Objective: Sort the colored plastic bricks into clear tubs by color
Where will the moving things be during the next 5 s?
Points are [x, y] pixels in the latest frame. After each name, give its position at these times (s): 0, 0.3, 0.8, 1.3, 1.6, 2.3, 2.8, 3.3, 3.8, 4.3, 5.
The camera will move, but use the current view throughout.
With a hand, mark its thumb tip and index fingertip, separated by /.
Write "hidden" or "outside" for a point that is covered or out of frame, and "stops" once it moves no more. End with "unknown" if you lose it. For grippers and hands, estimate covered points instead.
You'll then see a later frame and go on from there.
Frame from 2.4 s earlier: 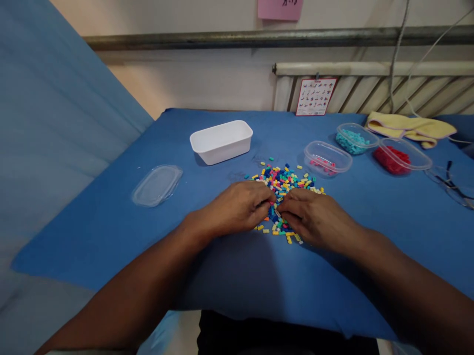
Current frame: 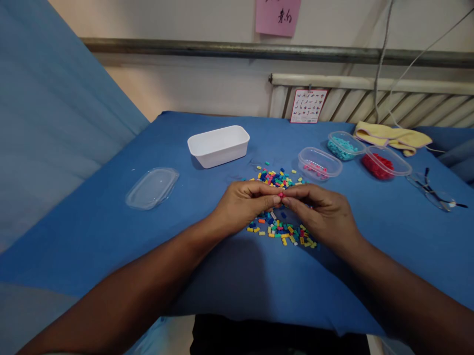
small pink brick: [281, 196] [282, 196] [283, 198] [338, 159] hidden hidden hidden hidden hidden hidden hidden
left hand: [284, 201]/[284, 195] [283, 200]/[281, 198] [282, 201]/[281, 200] [277, 229]/[291, 232] [281, 226]/[282, 229] [269, 207]/[266, 212] [267, 207]/[269, 209] [267, 198]/[264, 204] [267, 207]/[270, 206] [270, 211]/[276, 206] [283, 216]/[281, 215]
right hand: [286, 200]/[282, 197] [284, 201]/[281, 196] [286, 203]/[281, 200] [339, 165]/[338, 162] [335, 164]/[333, 160] [305, 234]/[309, 241] [306, 231]/[308, 237] [305, 233]/[298, 234] [297, 229]/[290, 233] [291, 227]/[289, 231] [286, 214]/[286, 209]

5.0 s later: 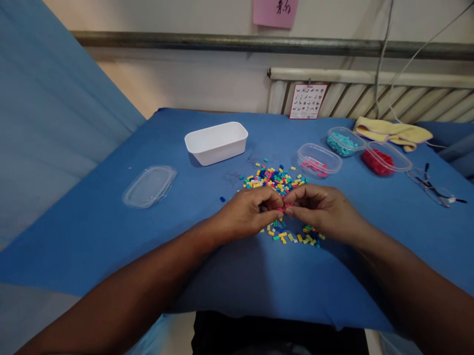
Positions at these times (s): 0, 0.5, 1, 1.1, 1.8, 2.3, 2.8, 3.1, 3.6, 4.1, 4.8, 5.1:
small pink brick: [284, 208] [285, 204] [282, 197] [282, 196] [340, 155] hidden hidden hidden hidden hidden hidden hidden
left hand: [281, 214]/[279, 213] [288, 210]/[287, 208] [280, 203]/[284, 199] [279, 202]/[284, 198] [285, 214]/[290, 210] [280, 211]/[283, 208] [281, 212]/[284, 208] [282, 212]/[284, 208] [278, 204]/[282, 202] [251, 176]/[255, 174] [261, 190]/[267, 178] [276, 223]/[284, 198]
right hand: [285, 211]/[284, 207] [284, 207]/[283, 200] [280, 203]/[280, 194] [280, 201]/[281, 193] [341, 156]/[339, 151] [321, 216]/[319, 220] [319, 228]/[323, 237] [328, 207]/[324, 207] [315, 212]/[307, 214] [334, 166]/[336, 160] [339, 163]/[336, 158] [315, 193]/[310, 194]

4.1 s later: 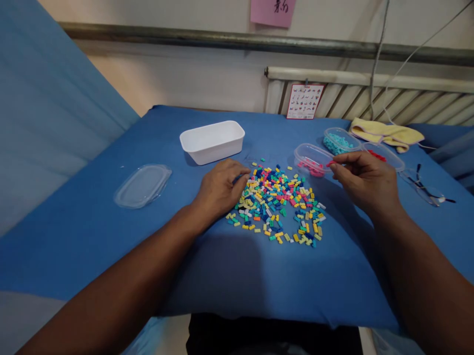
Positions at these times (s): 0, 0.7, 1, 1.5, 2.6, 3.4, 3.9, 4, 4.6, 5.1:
left hand: [248, 176]/[252, 174] [258, 191]/[265, 178] [273, 223]/[281, 198] [277, 228]/[287, 210] [267, 209]/[272, 202] stops
right hand: [331, 166]/[333, 161] [336, 164]/[333, 158] [312, 193]/[307, 194] [314, 204]/[308, 208] [319, 208]/[317, 212] [309, 200]/[302, 201] [311, 200]/[302, 200] [315, 190]/[306, 189] [312, 184]/[306, 183] [308, 198]/[306, 202]

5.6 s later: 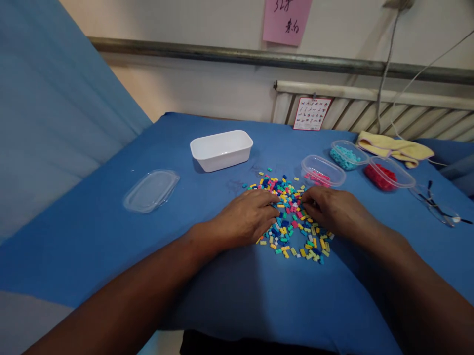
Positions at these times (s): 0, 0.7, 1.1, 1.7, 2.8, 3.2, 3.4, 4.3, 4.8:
small pink brick: hidden [313, 194] [336, 167] hidden hidden hidden hidden hidden hidden
small pink brick: hidden hidden hidden [293, 224] [293, 221] [294, 217] [288, 219] [290, 208] [289, 206]
left hand: [278, 222]/[280, 218] [277, 222]/[280, 218] [276, 222]/[279, 218] [276, 222]/[279, 217] [278, 222]/[281, 218] [288, 231]/[290, 222] [291, 229]/[285, 226] [293, 220]/[292, 212] [291, 216]/[285, 215]
right hand: [305, 204]/[304, 206] [316, 201]/[313, 201] [340, 170]/[341, 162] [300, 216]/[299, 218] [299, 227]/[298, 230] [296, 223]/[297, 225] [293, 227]/[290, 224] [289, 212]/[288, 208] [288, 209]/[289, 206]

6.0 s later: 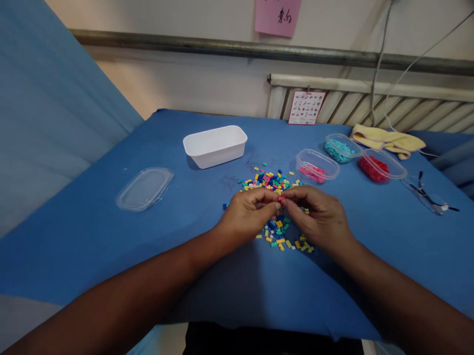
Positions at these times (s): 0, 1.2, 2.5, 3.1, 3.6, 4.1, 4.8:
clear tub of pink bricks: [317, 166] [317, 168] [328, 172] stops
small pink brick: hidden hidden [284, 204] [284, 204] [290, 205] [296, 200] [338, 163]
left hand: [282, 208]/[282, 207] [249, 177]/[254, 174] [256, 181]/[262, 180] [259, 185]/[266, 183] stops
right hand: [284, 204]/[280, 201] [326, 182]/[326, 177] [288, 200]/[289, 205] [291, 204]/[290, 207] [292, 208]/[293, 211] [298, 201]/[294, 204] [341, 169]/[336, 163]

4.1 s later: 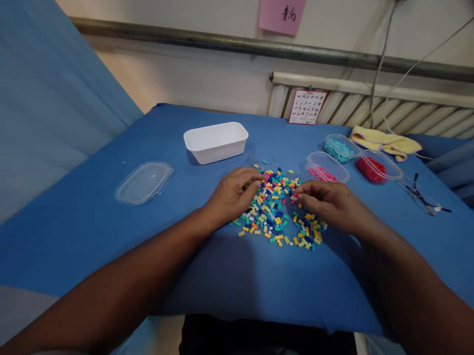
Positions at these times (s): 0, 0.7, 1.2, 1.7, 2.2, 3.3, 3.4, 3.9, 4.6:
clear tub of mixed-color bricks: hidden hidden [108, 235] [108, 235] [108, 235] [200, 198] [202, 195] [189, 188] [189, 188]
small pink brick: [295, 197] [337, 162] hidden hidden hidden hidden hidden hidden hidden
left hand: [261, 184]/[267, 181] [260, 183]/[265, 181] [257, 181]/[261, 180] [293, 229]/[294, 223] [195, 231]/[202, 214] [201, 216]/[187, 181] [203, 212]/[190, 180] [234, 198]/[236, 182] [280, 195]/[282, 183]
right hand: [297, 198]/[293, 202] [340, 168]/[335, 162] [322, 175]/[314, 171] [297, 199]/[289, 196] [298, 192]/[289, 189] unknown

